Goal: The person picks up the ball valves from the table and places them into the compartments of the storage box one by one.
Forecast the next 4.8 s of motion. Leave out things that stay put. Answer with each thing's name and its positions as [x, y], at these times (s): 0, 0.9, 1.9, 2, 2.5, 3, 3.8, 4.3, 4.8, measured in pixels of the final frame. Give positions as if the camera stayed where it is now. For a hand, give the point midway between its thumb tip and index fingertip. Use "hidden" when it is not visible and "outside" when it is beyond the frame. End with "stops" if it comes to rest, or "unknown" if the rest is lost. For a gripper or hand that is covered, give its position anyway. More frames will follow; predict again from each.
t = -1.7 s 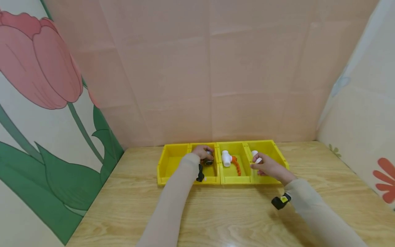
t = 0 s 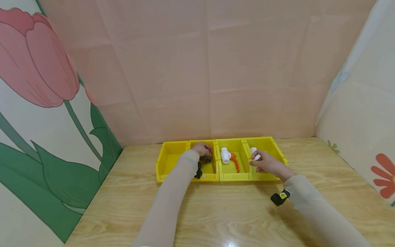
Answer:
white plastic ball valve with orange handle: hidden [174, 194] [174, 194] [174, 194] [174, 194] [175, 195] [176, 196] [176, 195] [176, 178]
left hand: [220, 153] [219, 148] [189, 162] [186, 173] [185, 190] [189, 194] [191, 196] [190, 195] [190, 176]

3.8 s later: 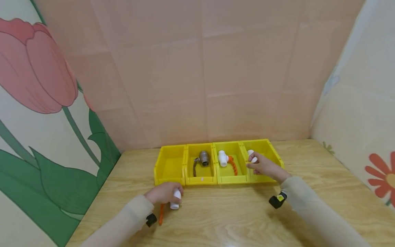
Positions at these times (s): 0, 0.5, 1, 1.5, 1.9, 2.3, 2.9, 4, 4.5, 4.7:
white plastic ball valve with orange handle: [175, 199] [174, 198] [174, 181] [172, 147] [174, 141] [176, 146] [176, 154] [178, 160] stops
left hand: [189, 199] [189, 198] [188, 179] [185, 143] [186, 138] [187, 142] [188, 152] [190, 158] stops

